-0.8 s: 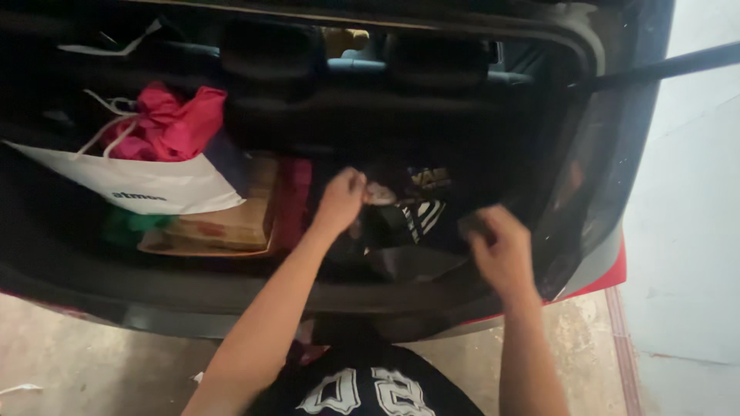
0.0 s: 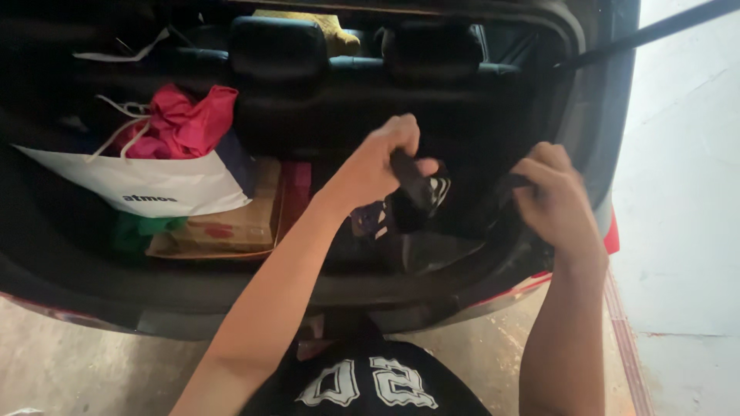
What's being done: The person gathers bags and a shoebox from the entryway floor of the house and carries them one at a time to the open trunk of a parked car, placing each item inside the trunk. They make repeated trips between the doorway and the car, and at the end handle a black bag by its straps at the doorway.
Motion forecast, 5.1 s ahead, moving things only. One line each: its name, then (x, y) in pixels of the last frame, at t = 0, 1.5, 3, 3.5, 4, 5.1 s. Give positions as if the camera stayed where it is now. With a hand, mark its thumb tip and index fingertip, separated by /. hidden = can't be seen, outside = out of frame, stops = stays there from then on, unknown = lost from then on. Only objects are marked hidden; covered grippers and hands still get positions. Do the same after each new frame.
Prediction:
black tote bag with white print: (434, 225) (450, 204) outside outside outside hidden
left hand: (427, 168)/(397, 158) (416, 161)/(424, 160) outside outside outside unknown
right hand: (523, 190)/(520, 173) (451, 131)/(451, 116) outside outside outside unknown

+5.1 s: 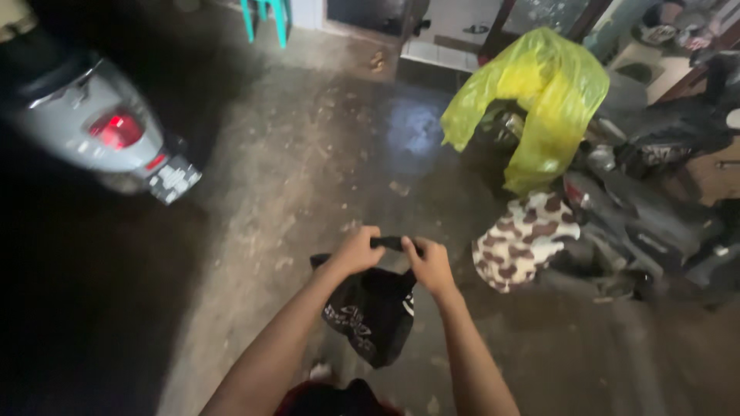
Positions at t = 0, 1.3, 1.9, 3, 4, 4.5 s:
black tote bag with white print: (370, 310) (419, 15) outside outside outside outside
left hand: (382, 248)/(377, 243) outside outside outside outside outside
right hand: (404, 239)/(410, 249) outside outside outside outside outside

